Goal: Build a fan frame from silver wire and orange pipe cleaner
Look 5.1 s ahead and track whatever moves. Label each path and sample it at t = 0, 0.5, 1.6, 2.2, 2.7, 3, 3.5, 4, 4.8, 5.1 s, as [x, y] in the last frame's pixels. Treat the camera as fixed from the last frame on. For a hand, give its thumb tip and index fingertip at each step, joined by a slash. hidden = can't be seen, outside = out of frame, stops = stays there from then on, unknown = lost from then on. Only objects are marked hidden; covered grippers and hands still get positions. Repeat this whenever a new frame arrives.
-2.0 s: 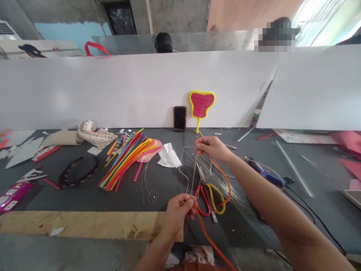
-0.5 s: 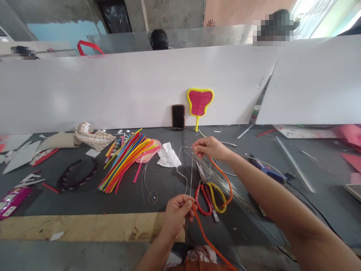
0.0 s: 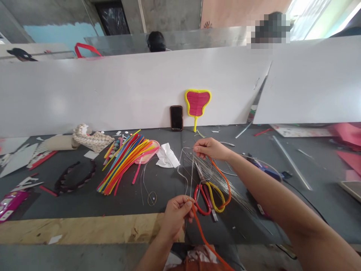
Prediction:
silver wire fan frame with orange pipe cleaners: [193, 175] [192, 172] [189, 165] [187, 167] [191, 166] [191, 164] [188, 161] [173, 144] [176, 143] [176, 141]
left hand: [195, 201]/[195, 203] [194, 197]/[194, 198] [187, 189]/[188, 188] [187, 192]/[188, 192] [190, 191]/[190, 191] [189, 190]/[190, 189] [189, 184]/[189, 187] [178, 162]/[178, 163] [183, 161]/[183, 161] [183, 160]/[182, 160]
right hand: [193, 149]/[196, 153] [194, 145]/[196, 151] [190, 137]/[190, 144] [195, 144]/[192, 144] [196, 141]/[192, 145] [197, 139]/[193, 143] [191, 134]/[188, 136] [200, 169]/[193, 169] [188, 185]/[185, 185] [186, 190]/[184, 187]

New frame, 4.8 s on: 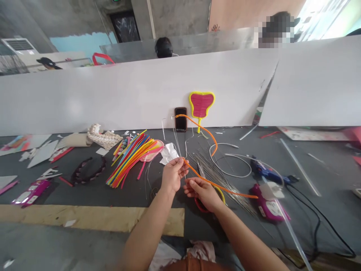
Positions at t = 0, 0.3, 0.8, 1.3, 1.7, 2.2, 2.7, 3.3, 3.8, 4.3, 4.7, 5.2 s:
silver wire fan frame with orange pipe cleaners: [179, 142] [179, 140] [181, 140] [183, 146] [201, 154] [197, 160] [194, 164] [195, 175] [187, 171] [189, 173] stops
left hand: [185, 158]/[184, 159] [185, 158]/[184, 158] [187, 159]/[186, 160] [185, 164]/[185, 166] [196, 175]/[195, 178] [191, 185]/[190, 189] [188, 189]/[187, 193] [189, 201]/[187, 193] [187, 148]/[188, 147] [186, 157]/[187, 155] [187, 157]/[187, 155] [180, 152]/[180, 155]
right hand: [189, 182]/[186, 182] [187, 186]/[185, 184] [188, 186]/[186, 185] [203, 159]/[198, 157] [227, 146]/[224, 141] [210, 137]/[202, 135] [206, 139]/[202, 141] [196, 153]/[196, 155] [186, 145]/[186, 147] [192, 160]/[191, 163] [184, 168]/[185, 174] [187, 166]/[185, 171]

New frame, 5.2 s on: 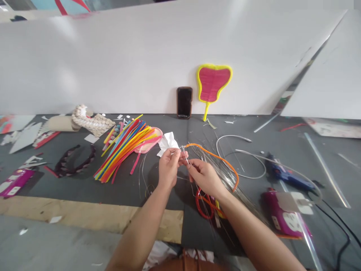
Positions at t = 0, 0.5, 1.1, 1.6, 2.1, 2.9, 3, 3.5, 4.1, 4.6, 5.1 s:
silver wire fan frame with orange pipe cleaners: [192, 173] [193, 174] [190, 174] [189, 175] [190, 175] [191, 178] [190, 177] [189, 178] stops
right hand: [189, 166]/[186, 171] [190, 164]/[185, 168] [187, 169]/[181, 166] [188, 172]/[183, 164] [190, 152]/[185, 151] [188, 161]/[185, 166] [186, 159]/[184, 162] [182, 157]/[182, 160] [180, 156]/[185, 159] [180, 154]/[183, 157] [182, 153]/[186, 159]

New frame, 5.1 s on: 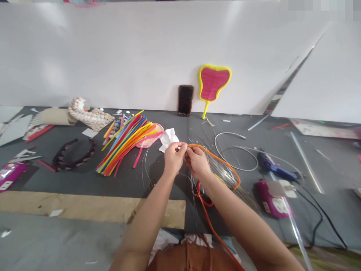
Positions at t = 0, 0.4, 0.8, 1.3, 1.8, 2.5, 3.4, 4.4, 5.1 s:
silver wire fan frame with orange pipe cleaners: [190, 170] [189, 168] [189, 169] [190, 169] [191, 170] [187, 155] [195, 136] [176, 131] [183, 131]
left hand: [186, 145]/[186, 144] [183, 143]/[186, 141] [184, 143]/[186, 142] [184, 147]/[188, 145] [187, 146]/[189, 147] [177, 133]/[179, 138] [198, 158]/[198, 160] [188, 150]/[190, 151] [188, 152]/[187, 155]
right hand: [185, 146]/[188, 152] [186, 145]/[189, 151] [187, 145]/[189, 150] [189, 145]/[192, 150] [187, 148]/[190, 152] [197, 168]/[195, 164] [204, 147]/[203, 149] [190, 155]/[190, 157] [207, 144]/[203, 143]

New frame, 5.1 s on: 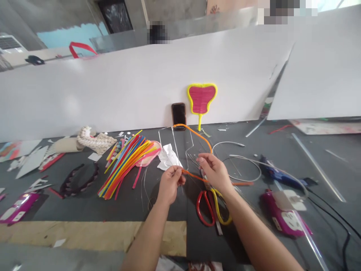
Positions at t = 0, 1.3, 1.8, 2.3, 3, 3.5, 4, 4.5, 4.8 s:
silver wire fan frame with orange pipe cleaners: [177, 148] [198, 157] [202, 160] [203, 160] [197, 157] [162, 149] [168, 146] [166, 143] [170, 142]
left hand: [183, 168]/[183, 171] [195, 181]/[193, 184] [196, 186]/[194, 189] [196, 183]/[193, 184] [195, 179]/[193, 181] [171, 164]/[171, 166] [178, 165]/[177, 166] [177, 160]/[175, 161] [180, 160]/[179, 161]
right hand: [200, 159]/[198, 158] [220, 146]/[215, 138] [212, 141]/[210, 135] [214, 138]/[215, 138] [206, 133]/[204, 131] [185, 189]/[181, 191] [182, 190]/[184, 194] [186, 196]/[183, 191] [188, 193]/[185, 192]

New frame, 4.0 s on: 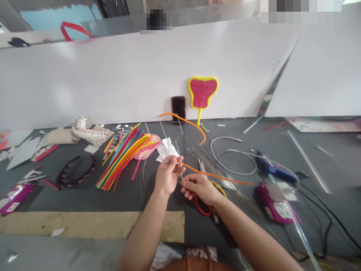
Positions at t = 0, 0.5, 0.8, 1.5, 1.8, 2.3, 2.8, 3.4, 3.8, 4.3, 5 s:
silver wire fan frame with orange pipe cleaners: [168, 139] [166, 135] [170, 134] [172, 138] [172, 135] [177, 134] [180, 134] [175, 134] [179, 138] [192, 142] [183, 138]
left hand: [178, 158]/[176, 159] [176, 152]/[175, 153] [180, 152]/[178, 153] [183, 155]/[181, 157] [184, 154]/[182, 155] [186, 155]/[183, 155] [189, 158]/[187, 155] [185, 156]/[183, 155] [186, 159]/[185, 158] [194, 165]/[194, 165] [187, 164]/[187, 164]
right hand: [181, 182]/[183, 186] [185, 188]/[182, 183] [187, 184]/[183, 184] [198, 172]/[194, 173] [190, 177]/[189, 184] [188, 179]/[189, 180] [189, 177]/[190, 182] [188, 179]/[187, 170] [196, 172]/[194, 163] [197, 166]/[193, 165] [196, 167]/[194, 169]

